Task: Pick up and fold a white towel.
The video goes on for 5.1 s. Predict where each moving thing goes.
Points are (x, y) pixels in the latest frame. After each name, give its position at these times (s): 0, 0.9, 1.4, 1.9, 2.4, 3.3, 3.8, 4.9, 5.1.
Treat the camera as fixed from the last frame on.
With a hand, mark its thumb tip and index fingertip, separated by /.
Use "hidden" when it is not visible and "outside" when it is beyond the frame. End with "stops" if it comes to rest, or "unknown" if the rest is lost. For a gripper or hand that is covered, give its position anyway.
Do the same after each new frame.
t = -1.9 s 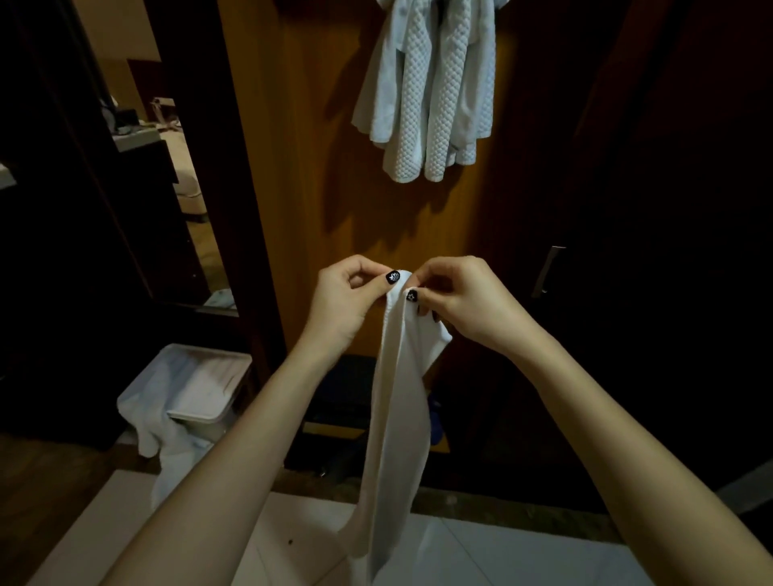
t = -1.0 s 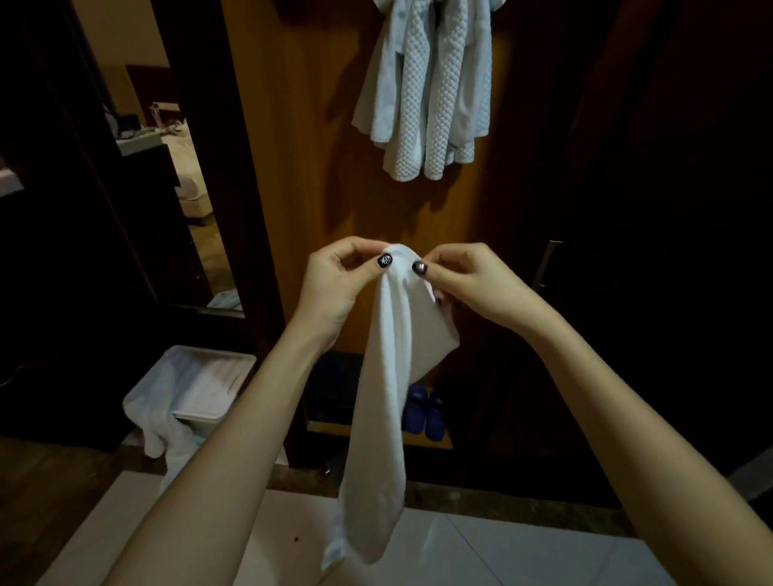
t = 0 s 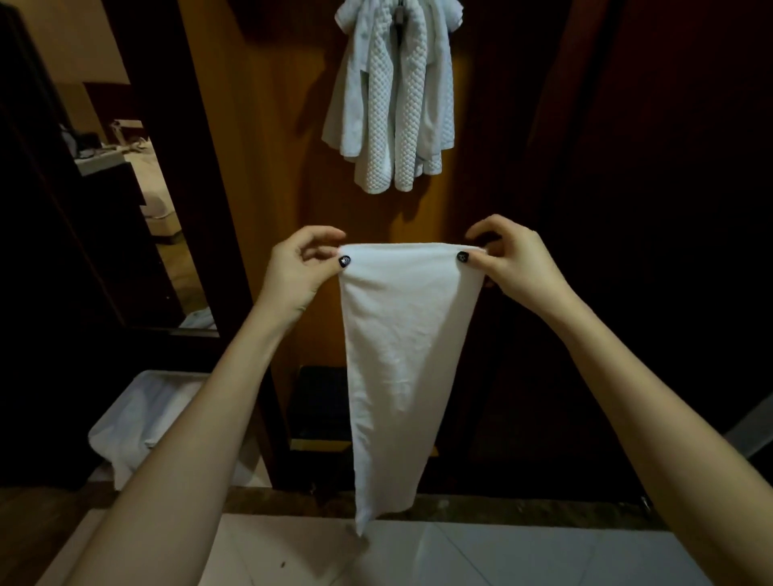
smooth white towel: (401, 362) (390, 388) (388, 374) (397, 373) (416, 351) (439, 310) (470, 282) (499, 260) (510, 253)
left hand: (345, 259)/(344, 238) (394, 262)/(399, 252) (390, 252)/(397, 239) (387, 255)/(375, 234) (400, 235)/(402, 216) (431, 203)/(420, 202) (451, 242)/(450, 234) (461, 346)/(443, 353) (462, 341)/(452, 353)
right hand: (461, 249)/(468, 246) (401, 271)/(406, 274) (397, 255)/(409, 254) (431, 265)/(444, 265) (426, 209)/(448, 211) (469, 178)/(464, 143) (498, 160)/(492, 125) (552, 135)/(551, 98) (583, 116)/(584, 80)

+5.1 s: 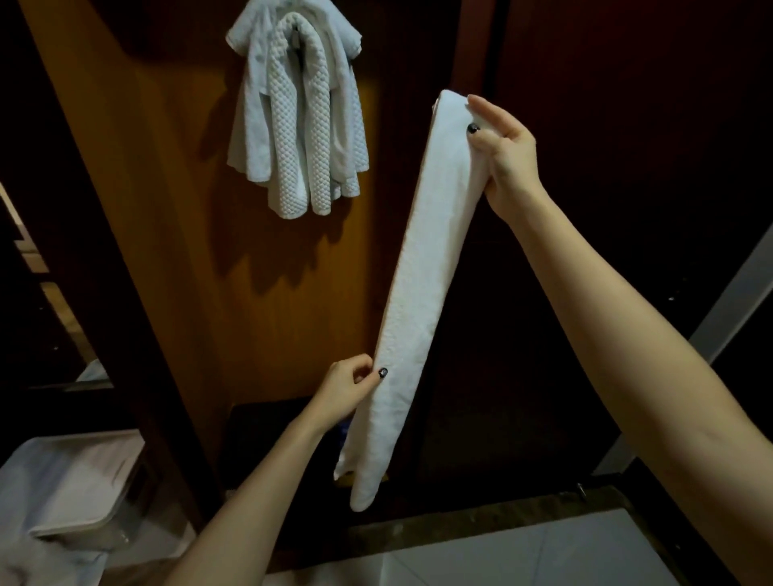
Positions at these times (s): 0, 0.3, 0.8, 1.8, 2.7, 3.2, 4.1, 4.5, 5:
smooth white towel: (420, 278) (435, 264) (449, 247) (419, 290) (358, 279) (309, 187) outside outside outside
left hand: (385, 372)/(375, 385) (396, 369)/(393, 357) (405, 365)/(400, 371) (351, 380)/(362, 369) (301, 304)/(316, 296) (242, 201)/(247, 195) unknown
right hand: (471, 144)/(469, 109) (486, 131)/(486, 92) (507, 100)/(510, 56) (509, 170)/(518, 145) (444, 239)/(462, 221) (402, 157)/(409, 137) outside outside outside

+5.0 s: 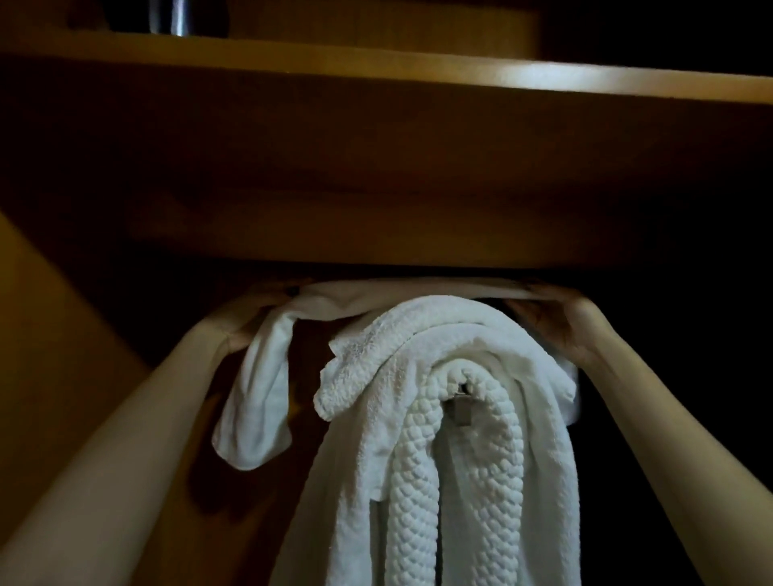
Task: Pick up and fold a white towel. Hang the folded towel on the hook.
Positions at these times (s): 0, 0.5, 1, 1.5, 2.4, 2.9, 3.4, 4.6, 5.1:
smooth white towel: (393, 289) (438, 289) (424, 287) (431, 285) (632, 578) stops
left hand: (299, 300)/(306, 296) (337, 317)/(351, 300) (364, 314)/(385, 309) (363, 304)/(379, 293) outside unknown
right hand: (525, 293)/(515, 279) (544, 307)/(525, 298) (480, 303)/(460, 295) (505, 306)/(486, 297) outside unknown

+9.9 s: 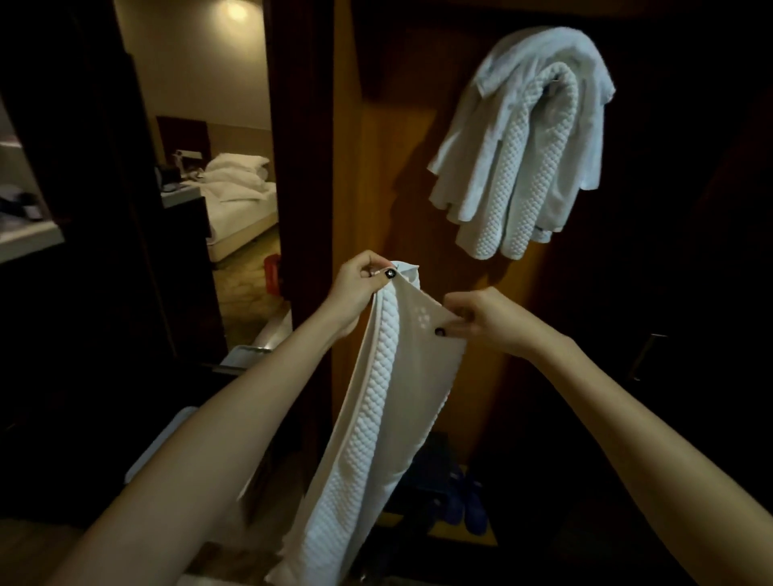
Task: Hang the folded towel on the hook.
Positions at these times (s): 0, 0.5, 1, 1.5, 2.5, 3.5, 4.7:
white waffle-textured towel: (380, 405) (335, 396) (354, 427) (359, 420) (395, 434) (403, 418) (410, 415)
left hand: (390, 272)/(392, 271) (347, 262)/(349, 259) (323, 271)/(326, 269) (325, 279)/(331, 278) (327, 281)/(337, 281) (413, 288)/(411, 289) (426, 280)/(419, 283)
right hand: (436, 330)/(459, 327) (406, 325)/(404, 317) (419, 328)/(442, 323) (447, 338)/(467, 339) (473, 297)/(479, 303) (448, 334)/(445, 322) (427, 291)/(432, 291)

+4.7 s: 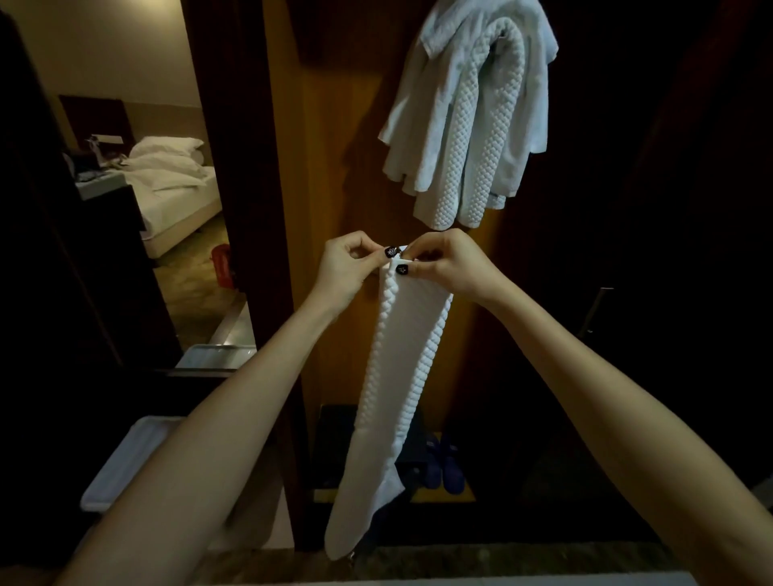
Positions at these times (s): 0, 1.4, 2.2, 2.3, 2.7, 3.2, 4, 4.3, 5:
white waffle-textured towel: (389, 393) (407, 387) (449, 349) (450, 347) (443, 349) (457, 365) (485, 363) (495, 369) (503, 355)
left hand: (391, 253)/(385, 257) (383, 258)/(391, 238) (479, 191)/(482, 152) (473, 178)/(476, 142) (417, 181)/(384, 146) (436, 291)/(436, 285) (473, 270)/(466, 282) (472, 289)/(471, 297) (484, 291)/(474, 294)
right hand: (393, 265)/(398, 264) (431, 234)/(447, 225) (499, 280)/(492, 252) (489, 298)/(480, 265) (466, 282)/(463, 256) (511, 242)/(506, 216) (546, 233)/(548, 200) (556, 236)/(557, 203) (553, 219)/(554, 188)

